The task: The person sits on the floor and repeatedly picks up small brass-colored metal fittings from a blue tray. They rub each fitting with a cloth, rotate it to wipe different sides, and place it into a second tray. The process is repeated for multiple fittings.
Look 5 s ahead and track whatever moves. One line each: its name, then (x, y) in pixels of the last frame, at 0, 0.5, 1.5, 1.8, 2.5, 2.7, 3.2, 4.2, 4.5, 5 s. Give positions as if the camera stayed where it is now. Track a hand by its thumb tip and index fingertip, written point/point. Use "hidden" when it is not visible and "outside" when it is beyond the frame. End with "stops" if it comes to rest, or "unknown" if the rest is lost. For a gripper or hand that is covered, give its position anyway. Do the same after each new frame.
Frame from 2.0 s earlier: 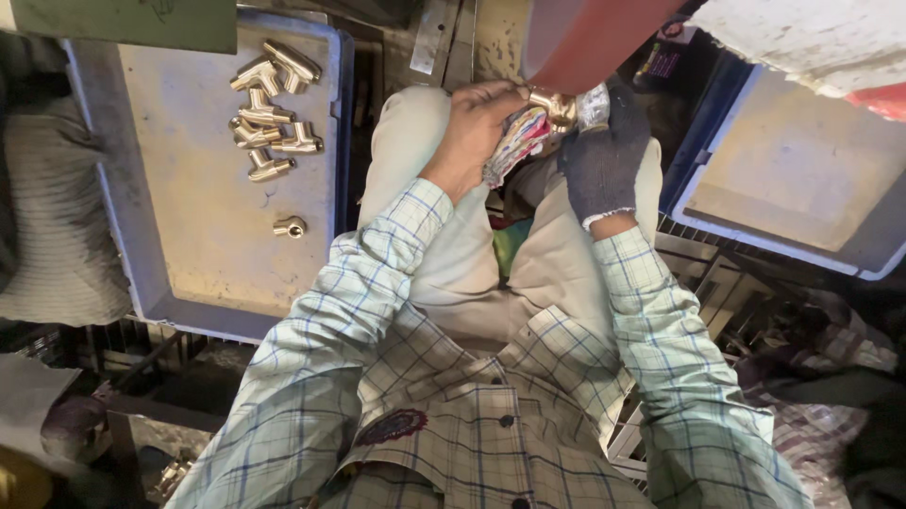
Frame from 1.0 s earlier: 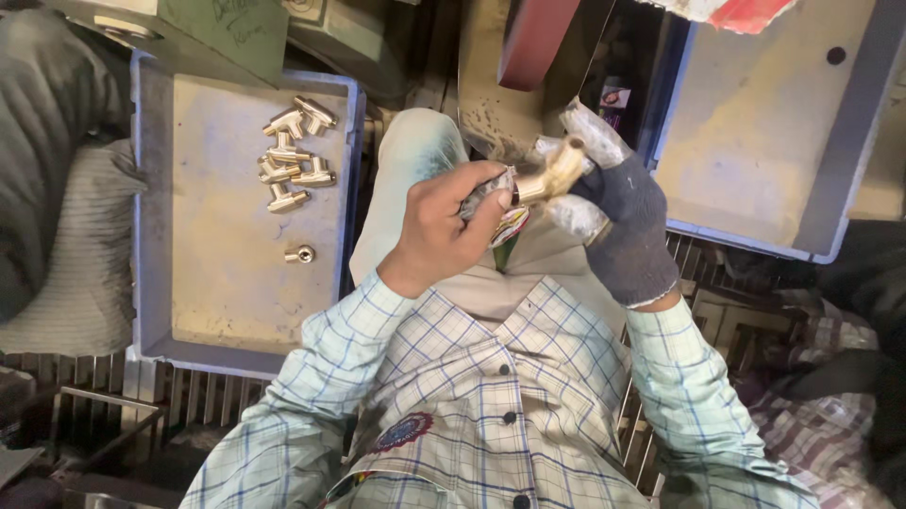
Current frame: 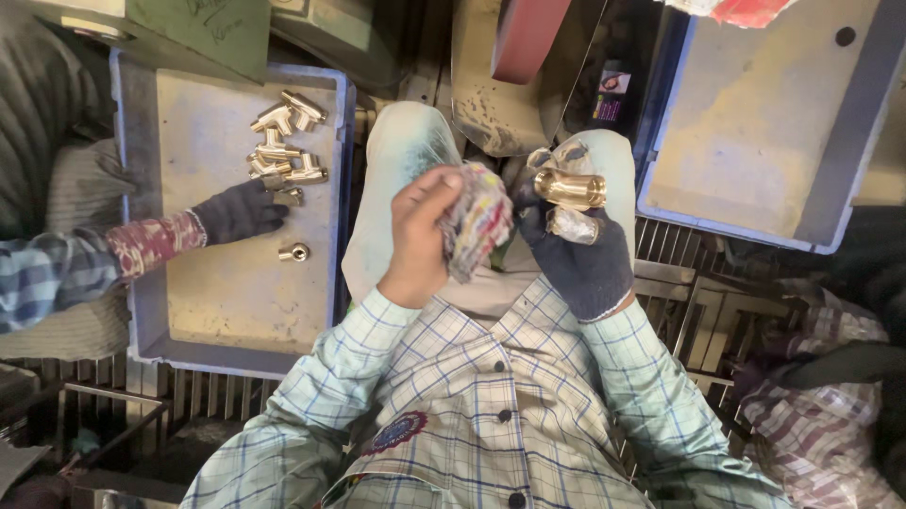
multicolored folded cloth: (476, 219) (509, 231) (498, 134) (499, 136) (501, 133) (498, 134) (496, 193) (501, 135) (494, 132) (492, 166)
brass T-shaped fitting: (569, 188) (555, 191) (530, 89) (535, 80) (527, 86) (532, 91) (549, 182) (527, 85) (528, 93) (532, 131)
left hand: (452, 181)/(478, 178) (498, 193)/(513, 183) (499, 94)/(503, 96) (499, 93)/(500, 98) (498, 89)/(502, 94) (503, 88)/(506, 92) (525, 204)/(515, 168) (499, 93)/(506, 94) (496, 93)/(503, 91) (494, 122)/(503, 117)
right hand: (529, 223)/(532, 187) (563, 193)/(572, 164) (544, 112)/(547, 76) (534, 100)/(548, 72) (551, 80)/(533, 98) (558, 73)/(540, 105) (546, 227)/(573, 155) (546, 89)/(553, 72) (565, 99)/(553, 83) (558, 136)/(547, 115)

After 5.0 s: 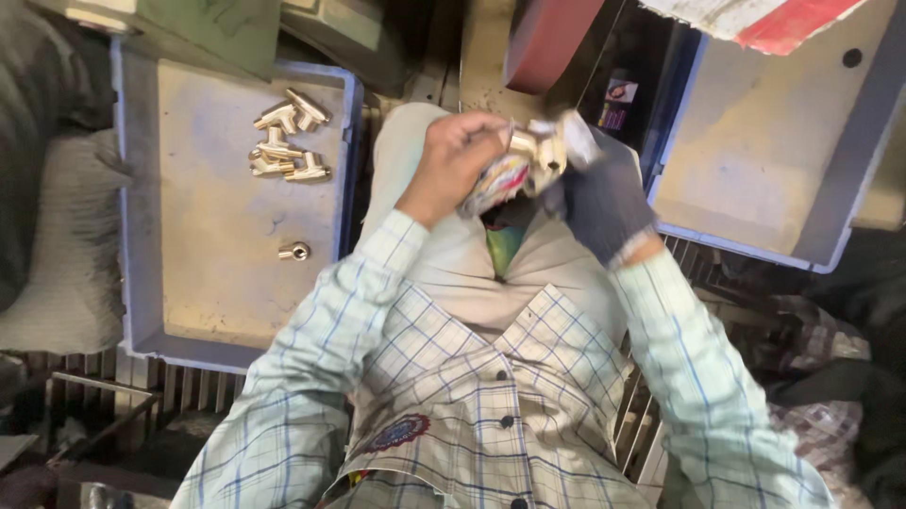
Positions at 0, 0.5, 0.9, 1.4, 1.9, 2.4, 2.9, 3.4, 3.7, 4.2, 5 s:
multicolored folded cloth: (497, 182) (509, 172) (503, 148) (506, 146) (448, 194) (388, 217) (331, 172) (505, 195) (506, 196) (509, 209) (515, 207)
brass T-shaped fitting: (539, 153) (544, 140) (533, 113) (534, 115) (532, 187) (438, 177) (291, 150) (300, 157) stops
left hand: (501, 139)/(510, 134) (518, 129)/(522, 134) (507, 105)/(511, 106) (508, 103)/(516, 105) (442, 158)/(461, 153) (391, 175)/(396, 181) (303, 143)/(314, 143) (509, 151)/(519, 159) (512, 155)/(517, 156) (517, 167)/(521, 179) (523, 166)/(512, 163)
right hand: (564, 157)/(554, 136) (560, 150)/(572, 114) (548, 108)/(559, 78) (563, 97)/(550, 115) (570, 166)/(511, 153) (479, 168)/(451, 191) (497, 166)/(475, 178) (541, 154)/(505, 148) (538, 151)/(506, 160) (521, 145)/(486, 154) (524, 153)/(490, 160)

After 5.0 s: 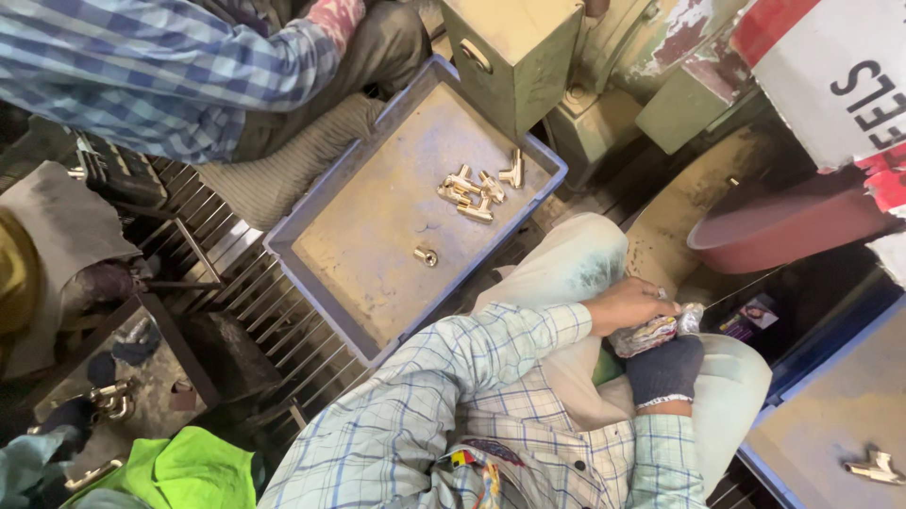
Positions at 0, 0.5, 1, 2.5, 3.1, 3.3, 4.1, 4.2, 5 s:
multicolored folded cloth: (643, 335) (639, 332) (639, 332) (647, 323) (656, 327) (644, 329) (652, 344) (644, 351) (669, 300)
brass T-shaped fitting: (875, 468) (875, 468) (875, 468) (875, 468) (818, 419) (792, 424) (759, 388) (730, 365) (726, 295)
left hand: (679, 310)/(663, 300) (673, 305)/(660, 313) (676, 306)/(665, 312) (676, 304)/(669, 312) (681, 308)/(675, 316) (673, 308)/(665, 315) (662, 308)/(677, 322) (663, 315)/(674, 329) (700, 276)/(693, 285)
right hand: (687, 301)/(654, 286) (686, 305)/(654, 288) (693, 305)/(655, 289) (864, 455)/(881, 461) (815, 426)/(831, 417) (794, 425)/(805, 415) (756, 400)/(776, 366) (730, 384)/(774, 349) (734, 311)/(760, 295)

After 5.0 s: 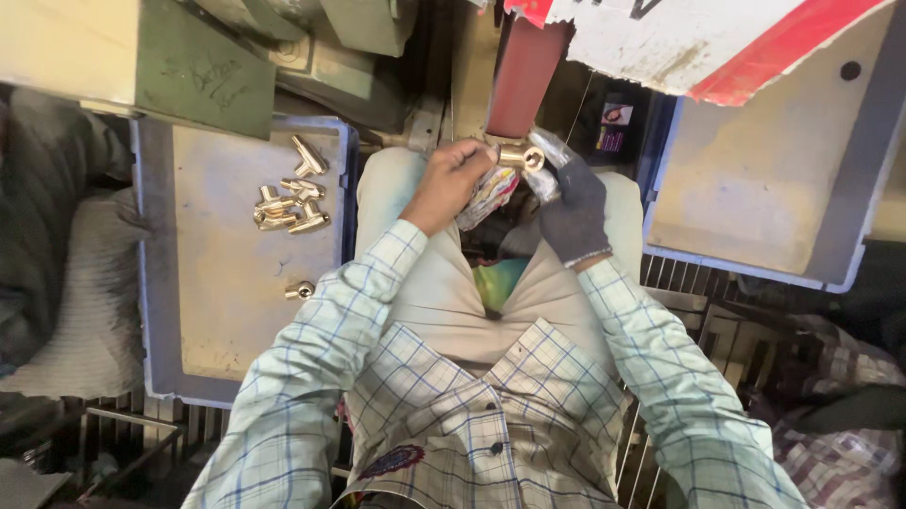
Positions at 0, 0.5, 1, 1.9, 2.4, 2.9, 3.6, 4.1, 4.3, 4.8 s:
multicolored folded cloth: (488, 195) (486, 182) (479, 180) (482, 227) (480, 186) (481, 181) (482, 177) (463, 273) (465, 298) (410, 264)
brass T-shaped fitting: (521, 157) (508, 149) (506, 153) (520, 194) (509, 149) (507, 142) (507, 141) (516, 248) (529, 281) (552, 272)
left hand: (492, 157)/(497, 166) (483, 142)/(491, 150) (479, 145)/(485, 145) (486, 183)/(499, 187) (481, 142)/(490, 148) (481, 139)/(491, 145) (482, 137)/(489, 146) (472, 259)/(470, 238) (476, 292)/(472, 268) (384, 232)/(408, 223)
right hand: (532, 169)/(539, 140) (525, 149)/(530, 132) (528, 155)/(526, 141) (538, 214)/(537, 171) (516, 160)/(522, 133) (519, 146)/(527, 134) (528, 122)/(516, 147) (508, 293)/(535, 199) (511, 283)/(531, 232) (556, 273)/(544, 231)

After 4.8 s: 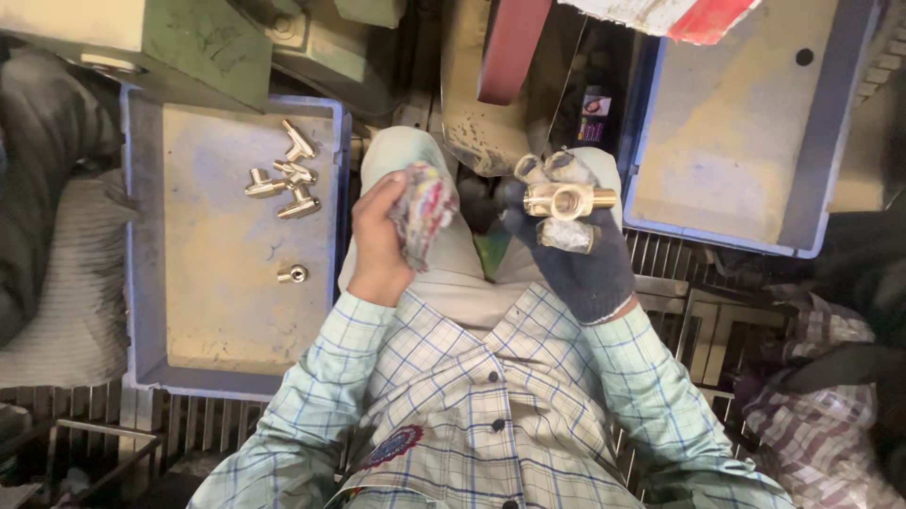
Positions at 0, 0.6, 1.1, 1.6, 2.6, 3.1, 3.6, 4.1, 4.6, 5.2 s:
multicolored folded cloth: (423, 212) (433, 210) (466, 262) (476, 259) (465, 204) (466, 201) (448, 205) (480, 232) (489, 159) (486, 147)
brass T-shaped fitting: (568, 201) (557, 204) (553, 213) (544, 216) (504, 215) (501, 216) (521, 201) (518, 193) (528, 122) (517, 109)
left hand: (398, 179)/(421, 171) (408, 183)/(422, 175) (469, 220)/(476, 220) (472, 206)/(487, 207) (494, 231)/(477, 164) (487, 223)/(469, 158) (417, 175)/(448, 168) (486, 188)/(495, 190) (498, 119)/(505, 127) (485, 106)/(493, 109)
right hand: (574, 195)/(559, 164) (513, 234)/(518, 213) (553, 201)/(558, 179) (557, 212)/(555, 184) (501, 248)/(516, 183) (499, 235)/(515, 179) (518, 217)/(531, 162) (520, 235)/(538, 151) (536, 137)/(547, 87) (543, 98)/(520, 116)

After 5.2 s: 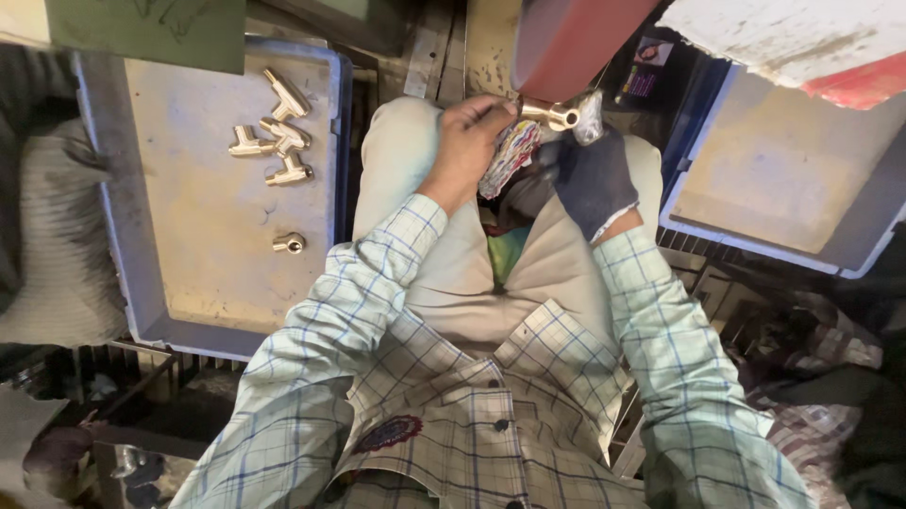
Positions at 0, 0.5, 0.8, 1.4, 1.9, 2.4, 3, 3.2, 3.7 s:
multicolored folded cloth: (510, 157) (494, 215) (491, 261) (508, 159) (510, 155) (512, 217) (501, 319) (508, 329) (443, 247)
brass T-shaped fitting: (551, 116) (543, 185) (553, 234) (555, 126) (547, 118) (563, 194) (556, 287) (569, 281) (589, 274)
left hand: (513, 108)/(522, 111) (503, 172)/(510, 167) (513, 214)/(520, 201) (518, 114)/(529, 122) (514, 109)/(522, 111) (513, 177)/(515, 163) (504, 293)/(509, 268) (510, 294)/(526, 283) (422, 220)/(440, 185)
right hand: (584, 109)/(554, 123) (584, 189)/(554, 162) (555, 280)/(592, 194) (570, 146)/(584, 81) (582, 110)/(558, 124) (607, 182)/(559, 169) (552, 314)/(581, 247) (553, 305)/(580, 250) (599, 302)/(561, 247)

